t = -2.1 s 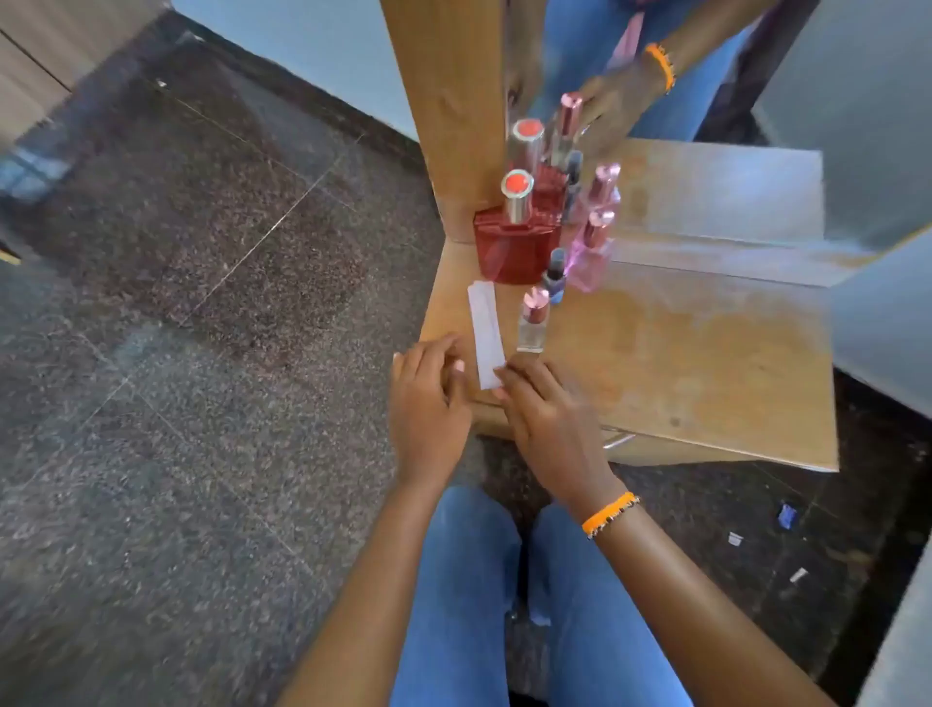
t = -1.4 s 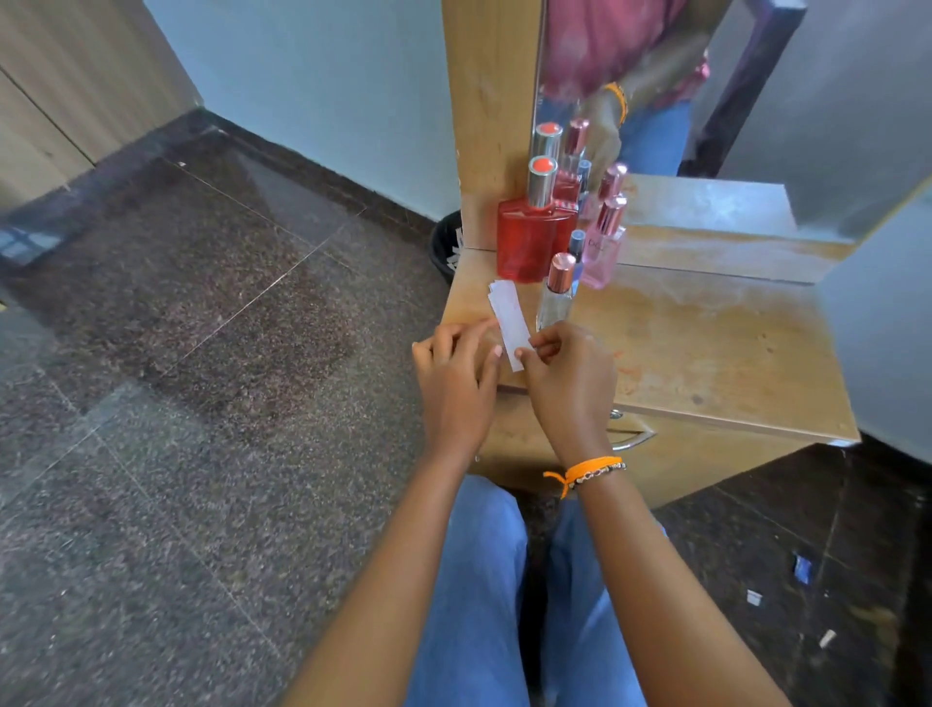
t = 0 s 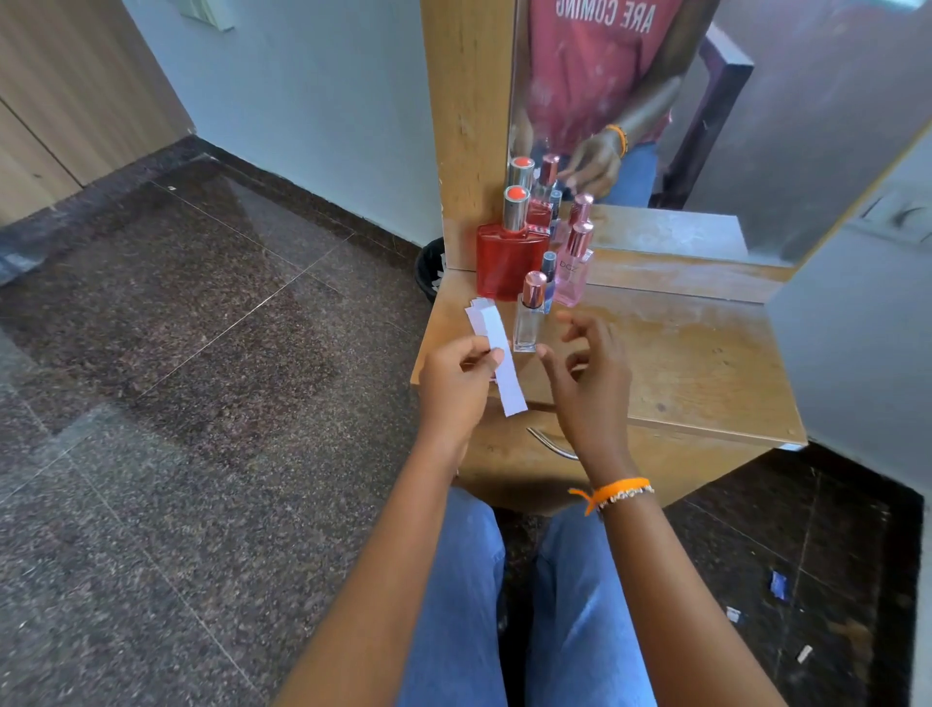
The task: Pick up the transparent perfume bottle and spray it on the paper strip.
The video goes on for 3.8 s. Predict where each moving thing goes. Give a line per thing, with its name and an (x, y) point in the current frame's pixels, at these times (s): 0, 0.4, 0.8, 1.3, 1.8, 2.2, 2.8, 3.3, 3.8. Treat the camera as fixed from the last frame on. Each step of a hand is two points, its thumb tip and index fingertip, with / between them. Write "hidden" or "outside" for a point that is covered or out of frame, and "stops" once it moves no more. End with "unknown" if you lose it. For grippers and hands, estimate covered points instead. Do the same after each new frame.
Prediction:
clear glass perfume bottle: (527, 324) (534, 315) (633, 323) (604, 345) (592, 353) (591, 356) (641, 354) (669, 365) (660, 355)
rose-gold cap of the clear bottle: (534, 289) (541, 285) (658, 284) (638, 306) (662, 289) (644, 374) hidden hidden hidden
white paper strip: (504, 361) (514, 369) (583, 361) (599, 383) (599, 383) (599, 383) (599, 383) (589, 362) (609, 384)
left hand: (495, 352)/(505, 344) (510, 358)/(506, 353) (580, 354)/(584, 347) (606, 367)/(616, 315) (602, 366)/(600, 327) (600, 373)/(596, 338) (571, 334)/(575, 319) (568, 355)/(571, 328) (597, 362)/(581, 330)
right hand: (538, 344)/(550, 323) (519, 317)/(544, 311) (627, 318)/(648, 310) (604, 342)/(621, 329) (656, 290)/(665, 270) (636, 386)/(643, 354) (615, 383)/(657, 309) (652, 370)/(653, 323) (633, 370)/(654, 296)

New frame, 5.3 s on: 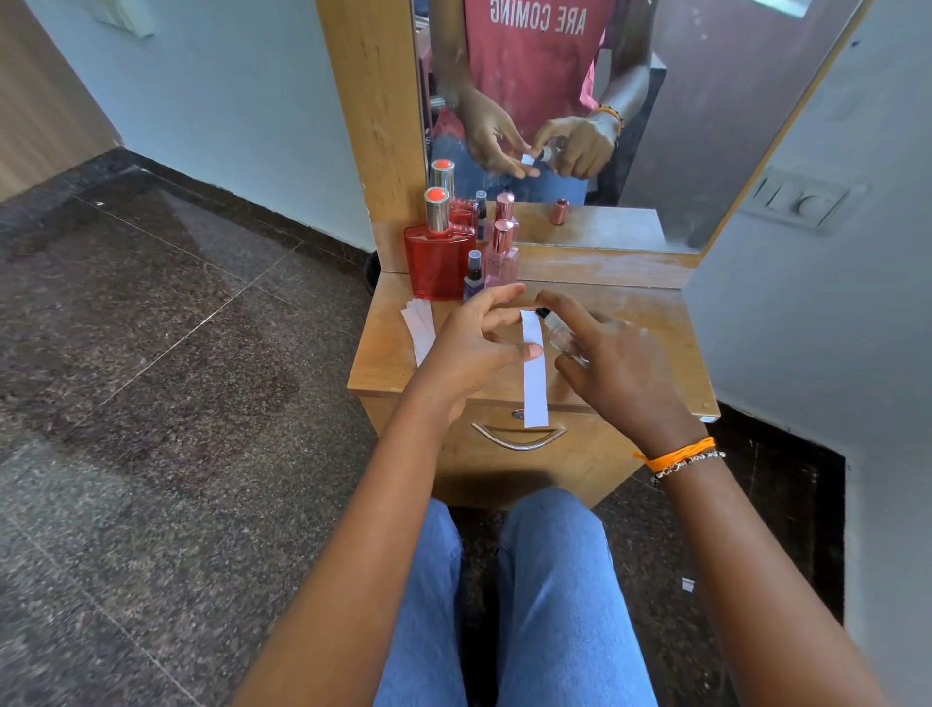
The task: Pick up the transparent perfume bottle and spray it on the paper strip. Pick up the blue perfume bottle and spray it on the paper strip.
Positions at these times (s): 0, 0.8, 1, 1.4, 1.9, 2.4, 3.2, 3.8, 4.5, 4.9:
clear glass perfume bottle: (564, 335) (612, 340) (607, 338) (605, 325) (560, 343) (534, 332) (550, 337) (546, 295) (542, 302) (542, 302)
rose-gold cap of the clear bottle: hidden (573, 361) (573, 361) (573, 361) (573, 361) (605, 287) (563, 288) (561, 259) (557, 269) (557, 269)
left hand: (541, 353)/(520, 287) (546, 349)/(527, 296) (546, 341)/(525, 298) (535, 328)/(552, 310) (551, 360)/(530, 307) (524, 352)/(525, 318) (535, 355)/(545, 323) (531, 379)/(538, 355) (533, 374)/(537, 353) (423, 349)/(398, 329)
right hand: (558, 359)/(537, 295) (587, 351)/(593, 294) (577, 351)/(588, 292) (576, 327)/(618, 277) (580, 331)/(604, 281) (588, 293)/(617, 275) (534, 327)/(563, 269) (538, 292)/(577, 217) (548, 295)/(591, 237) (455, 336)/(446, 330)

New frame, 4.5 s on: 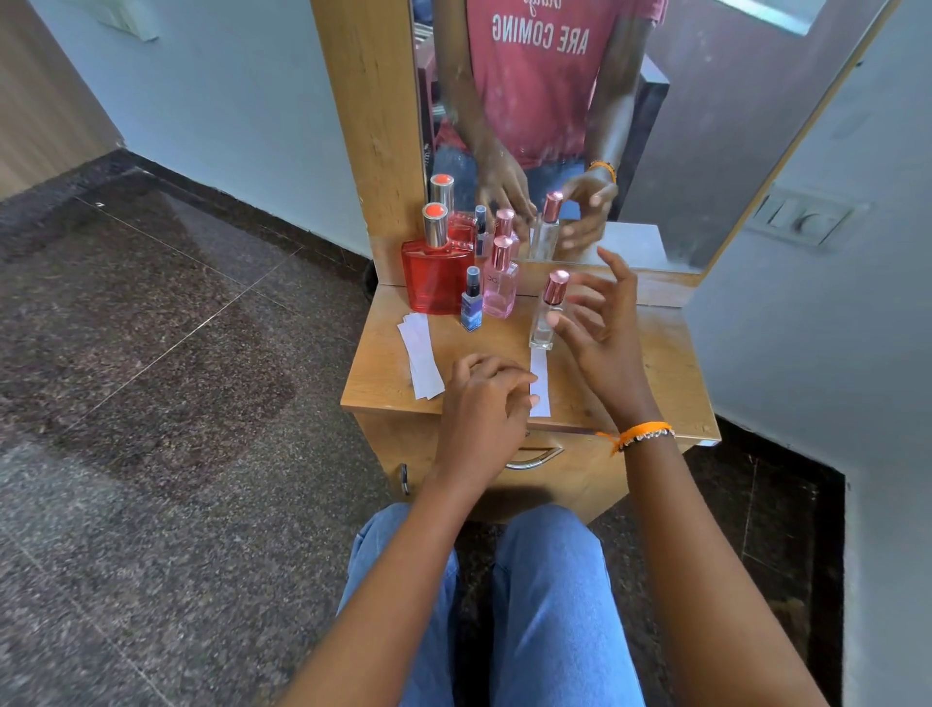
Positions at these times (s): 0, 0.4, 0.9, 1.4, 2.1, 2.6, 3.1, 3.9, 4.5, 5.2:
small blue perfume bottle: (472, 305) (472, 305) (472, 305) (472, 305) (472, 305) (470, 295) (475, 329) (499, 362) (505, 367) (532, 364)
small clear plastic cap: (472, 273) (472, 273) (472, 273) (472, 273) (472, 273) (472, 274) (487, 299) (511, 315) (580, 364) hidden
white paper strip: hidden (423, 356) (419, 353) (412, 336) (486, 371) (496, 388) (507, 406) stops
left hand: (530, 394)/(535, 372) (419, 366)/(394, 345) (431, 374)/(374, 334) (430, 368)/(377, 330) (471, 386)/(474, 369) (428, 358)/(438, 328) (450, 329)/(460, 309) (500, 316)/(533, 314) (508, 341)/(536, 334) (540, 371)/(509, 321)
right hand: (547, 314)/(592, 255) (452, 353)/(443, 347) (420, 346)/(407, 334) (416, 337)/(420, 303) (493, 370)/(495, 357) (469, 302)/(477, 280) (469, 332)/(487, 300) (512, 303)/(504, 296) (580, 361)/(575, 355) (525, 364)/(532, 323)

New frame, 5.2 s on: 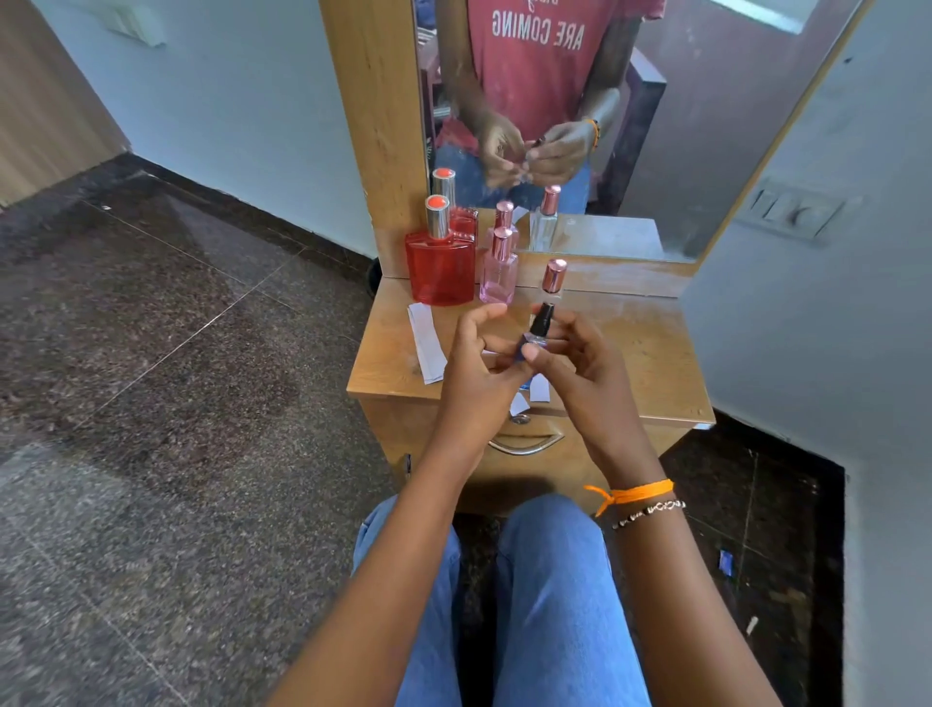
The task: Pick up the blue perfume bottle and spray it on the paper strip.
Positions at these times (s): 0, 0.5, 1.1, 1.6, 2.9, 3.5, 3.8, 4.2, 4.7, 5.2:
small blue perfume bottle: (532, 347) (574, 349) (556, 366) (574, 374) (577, 341) (576, 342) (579, 344) (634, 337) (613, 362) (648, 367)
small clear plastic cap: hidden hidden hidden hidden hidden hidden hidden (584, 371) (584, 371) (616, 367)
white paper strip: (517, 401) (503, 375) (511, 356) (531, 368) (543, 375) (545, 375) (549, 377) (546, 380) (554, 391) (573, 395)
left hand: (539, 355)/(509, 307) (492, 352)/(473, 330) (515, 342)/(477, 298) (534, 354)/(528, 310) (554, 369)/(510, 272) (554, 369)/(508, 274) (556, 371)/(508, 274) (555, 371)/(511, 282) (562, 385)/(525, 300) (566, 385)/(556, 348)
right hand: (524, 347)/(531, 308) (572, 337)/(592, 298) (553, 350)/(562, 310) (569, 352)/(553, 315) (555, 344)/(539, 295) (551, 348)/(536, 301) (554, 348)/(542, 303) (601, 331)/(618, 294) (582, 371)/(594, 331) (609, 366)/(633, 330)

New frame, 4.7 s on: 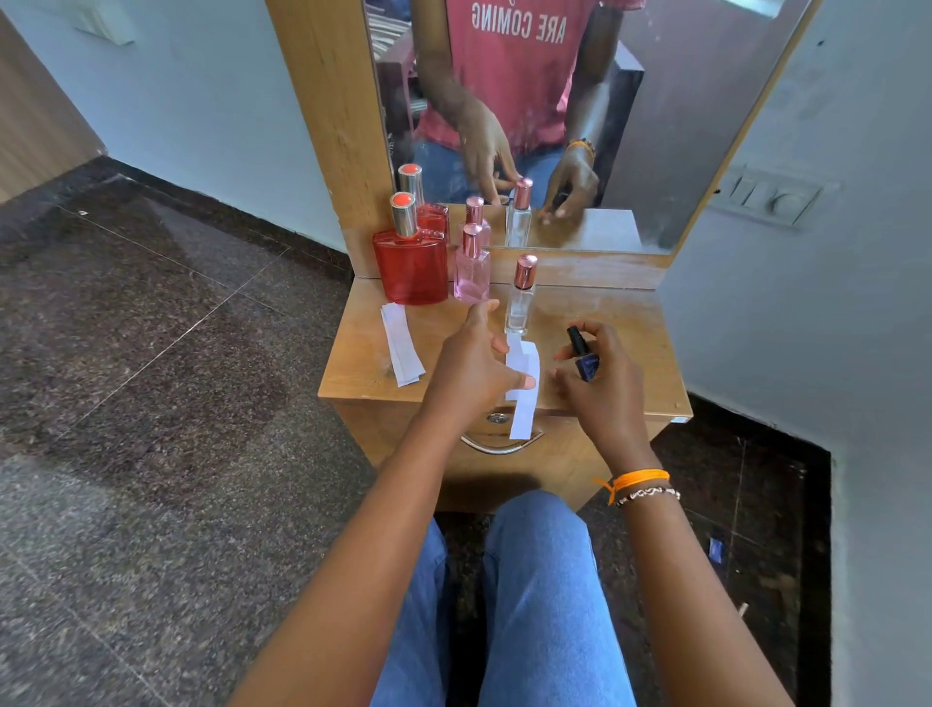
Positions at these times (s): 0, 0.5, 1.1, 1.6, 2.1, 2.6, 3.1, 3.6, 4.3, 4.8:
small blue perfume bottle: (585, 359) (619, 364) (617, 358) (619, 358) (599, 372) (560, 402) (528, 416) (532, 424) (592, 371) (559, 312)
small clear plastic cap: (555, 372) (587, 364) (585, 359) (584, 357) (556, 368) (510, 362) (490, 352) (516, 373) (598, 322) (570, 282)
white paper strip: (526, 391) (541, 396) (551, 371) (552, 363) stops
left hand: (537, 383)/(497, 297) (542, 383)/(530, 345) (547, 374)/(545, 352) (541, 359)/(546, 332) (555, 377)/(554, 362) (518, 359)/(517, 345) (507, 351)/(503, 333) (525, 373)/(528, 346) (513, 365)/(533, 362) (526, 393)/(551, 368)
right hand: (558, 368)/(568, 327) (584, 363)/(607, 325) (580, 356)/(609, 319) (578, 355)/(610, 316) (555, 365)/(591, 313) (534, 381)/(572, 362) (541, 372)/(559, 377) (550, 368)/(510, 351) (597, 346)/(598, 306) (558, 307)/(585, 262)

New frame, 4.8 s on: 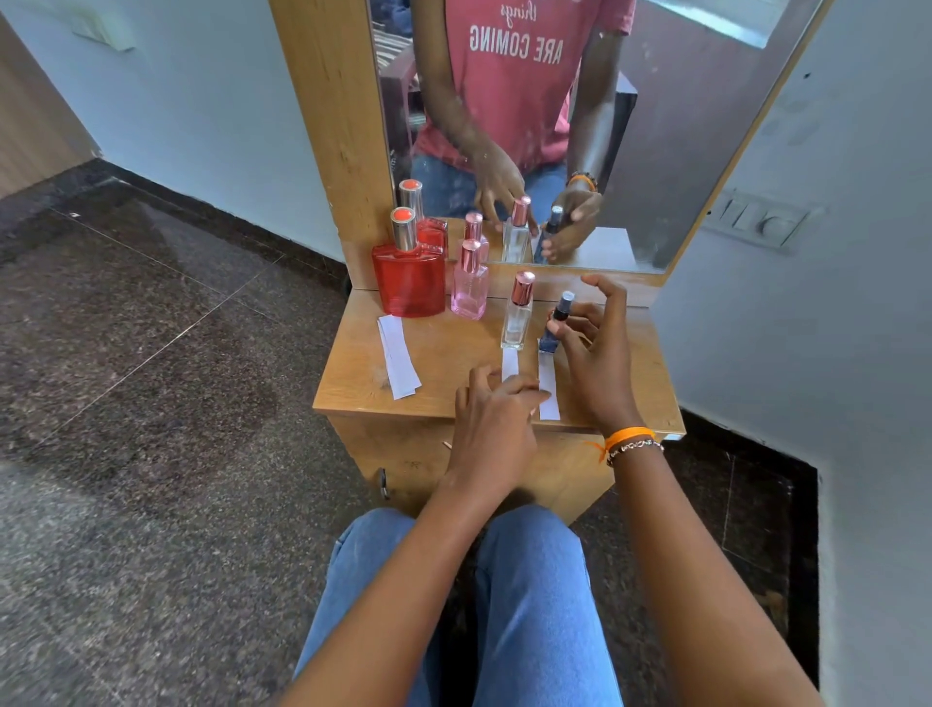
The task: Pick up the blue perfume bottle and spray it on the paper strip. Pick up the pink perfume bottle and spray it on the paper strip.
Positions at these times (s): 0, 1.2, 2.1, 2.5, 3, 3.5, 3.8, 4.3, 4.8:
pink perfume bottle: (469, 292) (469, 292) (469, 292) (469, 292) (460, 291) (465, 300) (447, 357) (469, 393) (496, 399)
metallic pink cap of the pink bottle: (470, 257) (470, 257) (470, 257) (470, 257) (470, 259) (470, 262) (455, 302) (520, 296) (576, 388)
white paper strip: (399, 356) (399, 353) (399, 343) (411, 343) (422, 354) (411, 348) (418, 324) (456, 353) (487, 361)
left hand: (521, 407)/(546, 383) (408, 368)/(374, 351) (402, 359)/(375, 342) (417, 339)/(399, 311) (425, 337)/(435, 317) (415, 332)/(431, 326) (454, 356)/(445, 323) (483, 389)/(482, 368) (513, 398)/(504, 372)
right hand: (554, 323)/(581, 280) (414, 344)/(403, 332) (400, 333)/(415, 309) (433, 302)/(444, 286) (485, 262)/(479, 243) (490, 256)/(483, 234) (452, 336)/(452, 302) (512, 317)/(505, 305) (577, 390)/(589, 354)

